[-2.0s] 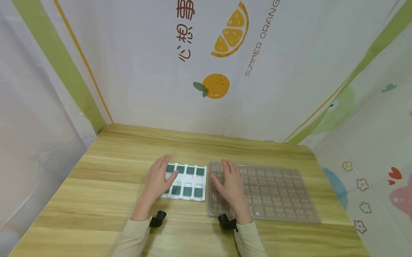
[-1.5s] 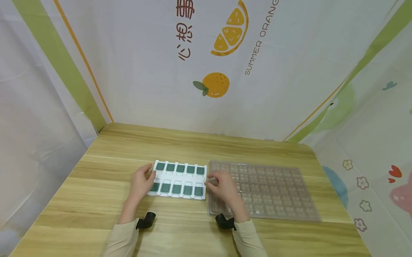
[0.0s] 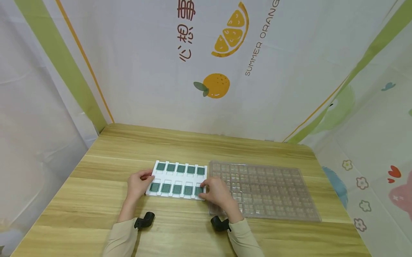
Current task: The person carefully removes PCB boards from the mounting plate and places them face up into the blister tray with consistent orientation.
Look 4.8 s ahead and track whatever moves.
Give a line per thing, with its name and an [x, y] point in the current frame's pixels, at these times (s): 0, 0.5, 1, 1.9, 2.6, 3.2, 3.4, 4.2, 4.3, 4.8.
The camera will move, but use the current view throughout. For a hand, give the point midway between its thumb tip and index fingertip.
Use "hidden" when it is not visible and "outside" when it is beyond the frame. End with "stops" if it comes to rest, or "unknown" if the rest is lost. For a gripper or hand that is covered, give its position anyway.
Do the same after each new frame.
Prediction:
green square PCB board: [199, 191] [201, 188] [208, 179] [216, 167] stops
right hand: [196, 193] [199, 189] [205, 181] [213, 168] [213, 167] [214, 167] [214, 165] [207, 171] [206, 172] [193, 181]

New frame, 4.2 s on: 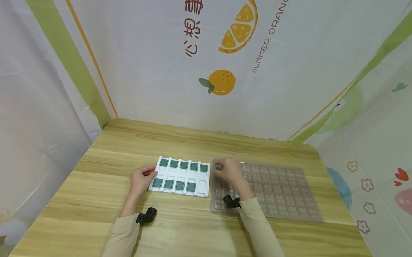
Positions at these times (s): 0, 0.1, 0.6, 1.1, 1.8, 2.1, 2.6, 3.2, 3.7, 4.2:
green square PCB board: [191, 187] [191, 187] [191, 187] [191, 187] [190, 187] [191, 186] [193, 183] [208, 173] [220, 167] [227, 165]
right hand: [210, 168] [209, 169] [196, 178] [189, 186] [187, 189] [187, 188] [190, 185] [204, 175] [217, 169] [224, 166]

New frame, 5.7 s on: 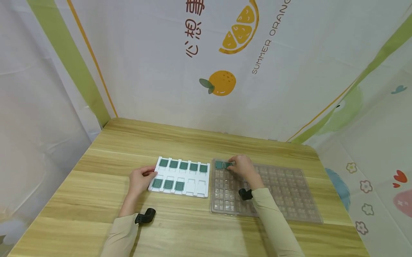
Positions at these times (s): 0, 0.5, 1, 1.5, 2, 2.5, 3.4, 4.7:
right hand: [225, 165] [223, 164] [218, 164] [210, 167] [199, 173] [188, 179] [178, 186] [177, 185]

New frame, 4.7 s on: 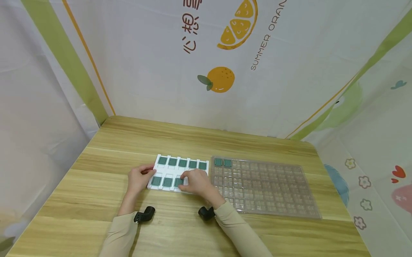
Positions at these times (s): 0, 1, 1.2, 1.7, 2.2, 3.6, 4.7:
green square PCB board: [178, 183] [199, 174] [203, 172] [215, 171] [223, 169] [237, 163] [237, 164]
right hand: [176, 183] [196, 176] [201, 175] [212, 172] [221, 170] [235, 163] [231, 163]

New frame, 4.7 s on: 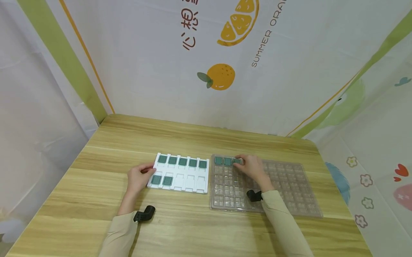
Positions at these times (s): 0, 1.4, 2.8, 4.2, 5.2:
right hand: [231, 161] [211, 167] [176, 174] [164, 181] [166, 179]

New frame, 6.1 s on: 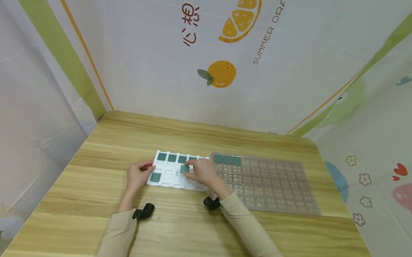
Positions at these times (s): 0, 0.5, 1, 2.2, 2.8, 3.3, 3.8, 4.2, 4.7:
green square PCB board: [185, 169] [195, 166] [206, 165] [218, 166] stops
right hand: [181, 170] [191, 167] [202, 166] [215, 167] [215, 167] [212, 165] [202, 166] [195, 168] [183, 171]

